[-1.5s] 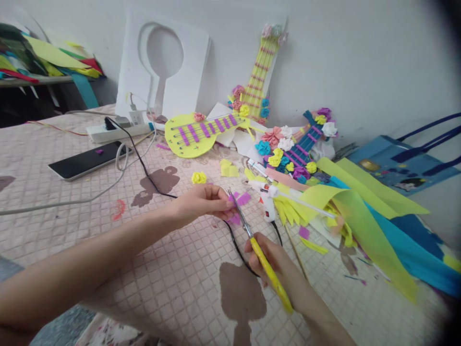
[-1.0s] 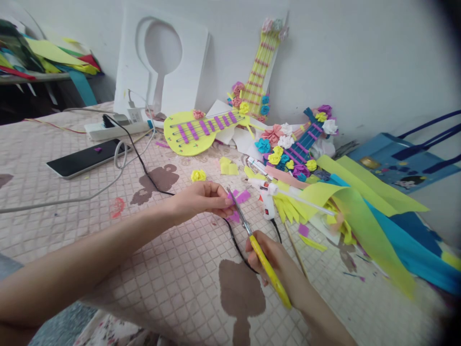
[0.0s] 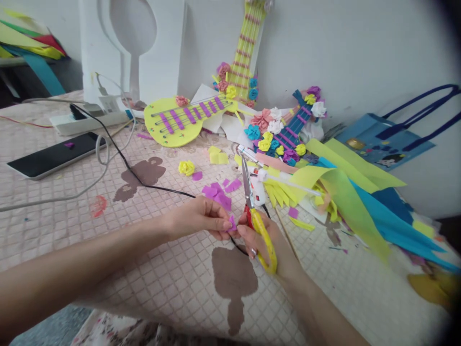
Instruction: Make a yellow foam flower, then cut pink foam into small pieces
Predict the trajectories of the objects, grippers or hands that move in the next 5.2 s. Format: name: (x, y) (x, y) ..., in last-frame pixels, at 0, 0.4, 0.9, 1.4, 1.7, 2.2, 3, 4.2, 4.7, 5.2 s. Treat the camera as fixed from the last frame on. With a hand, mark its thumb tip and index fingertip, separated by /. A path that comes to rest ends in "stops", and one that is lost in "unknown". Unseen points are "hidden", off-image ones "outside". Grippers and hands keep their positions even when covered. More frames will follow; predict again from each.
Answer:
yellow-handled scissors: (253, 210) (256, 209) (256, 208) (259, 207) (257, 207) (255, 209) (254, 218) (242, 226) stops
small pink-purple foam piece: (233, 223) (232, 227) (233, 225) (232, 222) (233, 220) (232, 228) (224, 200) (217, 187) (216, 186) (215, 184)
left hand: (235, 227)/(231, 231) (236, 227)/(233, 233) (241, 239)/(232, 225) (234, 205)/(230, 225) (238, 222)/(229, 225) (237, 221)/(226, 228) (229, 200)/(221, 205) (221, 186)/(214, 192) (220, 183)/(214, 190) (218, 180)/(212, 187)
right hand: (237, 227)/(242, 225) (236, 230)/(244, 221) (238, 227)/(245, 220) (240, 225)/(246, 220) (240, 225)/(245, 220) (238, 228)/(244, 219) (240, 226)/(242, 228) (231, 237)/(241, 241) stops

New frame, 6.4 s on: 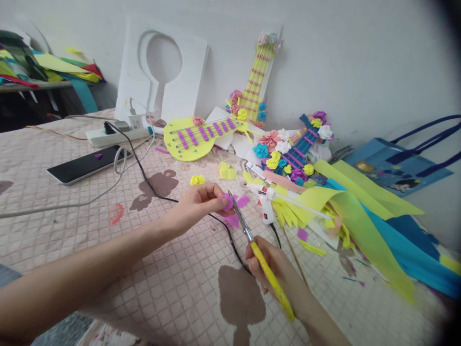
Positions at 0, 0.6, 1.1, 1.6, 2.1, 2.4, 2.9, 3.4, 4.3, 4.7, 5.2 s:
yellow-handled scissors: (253, 244) (253, 243) (264, 234) (260, 236) (255, 239) (257, 239) (253, 240) (260, 236) (253, 242) stops
small pink-purple foam piece: (228, 203) (227, 201) (239, 253) (239, 246) (239, 249) (236, 254) (234, 253) (239, 252) (228, 206) stops
left hand: (232, 201)/(225, 205) (232, 201)/(224, 205) (244, 256)/(235, 256) (242, 244)/(237, 245) (242, 246)/(240, 241) (235, 252)/(241, 238) (239, 247)/(240, 238) (247, 248)/(243, 234) (235, 207)/(227, 212) stops
right hand: (245, 258)/(252, 263) (241, 258)/(253, 262) (243, 253)/(251, 245) (241, 249)/(250, 244) (237, 256)/(247, 248) (238, 255)/(247, 247) (238, 256)/(246, 247) (241, 250)/(250, 243) (242, 251)/(250, 257) (239, 257)/(251, 261) (240, 255)/(250, 260)

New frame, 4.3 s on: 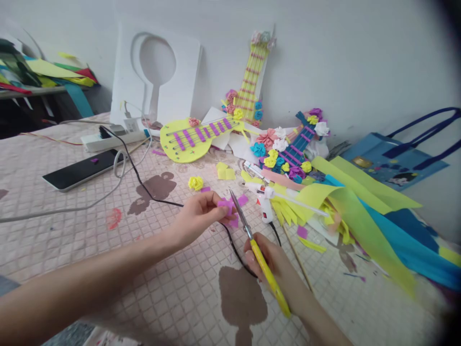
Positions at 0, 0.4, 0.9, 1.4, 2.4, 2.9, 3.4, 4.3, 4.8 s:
yellow-handled scissors: (253, 242) (250, 243) (250, 243) (251, 243) (251, 242) (251, 243) (253, 245) (264, 232) (270, 233)
small pink-purple foam piece: (225, 207) (224, 206) (224, 206) (224, 205) (222, 200) (222, 201) (224, 203) (233, 218) (242, 238)
left hand: (233, 208)/(225, 213) (231, 205)/(224, 211) (232, 205)/(223, 211) (232, 205)/(224, 210) (228, 199)/(223, 204) (228, 199)/(222, 206) (230, 203)/(222, 207) (238, 218)/(230, 222) (248, 242)/(240, 243)
right hand: (242, 252)/(250, 257) (239, 257)/(251, 261) (239, 256)/(250, 260) (238, 255)/(252, 260) (240, 255)/(252, 261) (239, 259)/(248, 263) (241, 259)/(252, 263) (249, 246)/(252, 246) (245, 244)/(253, 243)

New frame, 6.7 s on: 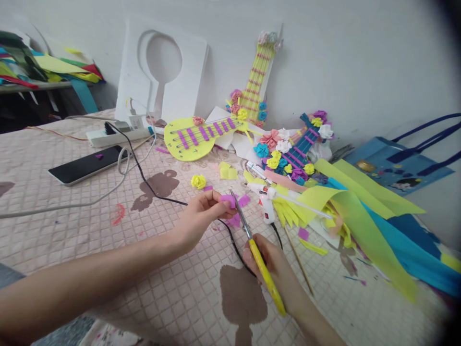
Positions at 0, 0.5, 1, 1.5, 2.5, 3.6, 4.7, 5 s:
yellow-handled scissors: (251, 242) (251, 241) (256, 239) (255, 237) (268, 230) stops
small pink-purple foam piece: (228, 202) (228, 201) (210, 192) stops
left hand: (231, 204)/(224, 207) (232, 204)/(224, 207) (210, 190)/(210, 192) (216, 199)/(218, 200) (245, 239)/(241, 233) (240, 247)/(250, 241) (239, 242)/(246, 248) (242, 242)/(244, 243)
right hand: (241, 250)/(254, 260) (241, 250)/(253, 259) (242, 251)/(254, 257) (241, 250)/(253, 255) (246, 244)/(254, 240) (251, 248)/(257, 243) (249, 248)/(256, 244) (250, 244)/(256, 241)

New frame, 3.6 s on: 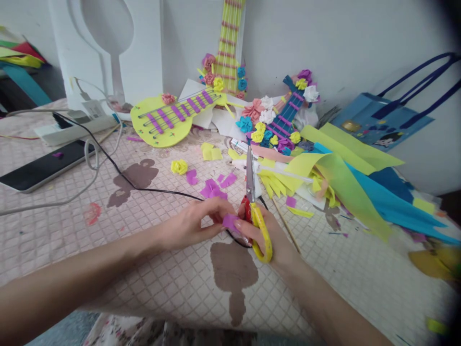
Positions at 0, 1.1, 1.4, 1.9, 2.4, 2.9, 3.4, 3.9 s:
left hand: (223, 225)/(233, 218) (222, 220)/(230, 225) (225, 220)/(228, 221) (230, 222)/(224, 222) (230, 222)/(226, 212) (229, 223)/(225, 213) (230, 224)/(226, 214) (232, 231)/(228, 215)

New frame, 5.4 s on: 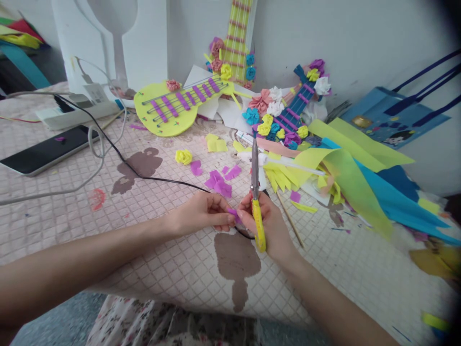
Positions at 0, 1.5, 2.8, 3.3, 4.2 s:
yellow-handled scissors: (256, 200) (254, 201) (244, 203) (239, 207) (238, 207)
small pink-purple foam piece: (233, 213) (231, 214) (217, 165) stops
left hand: (238, 220)/(233, 220) (239, 226)/(233, 223) (213, 166)/(209, 172) stops
right hand: (234, 213)/(246, 207) (233, 213)/(243, 208) (234, 218)/(234, 215) (228, 224)/(233, 221) (227, 221)/(232, 221)

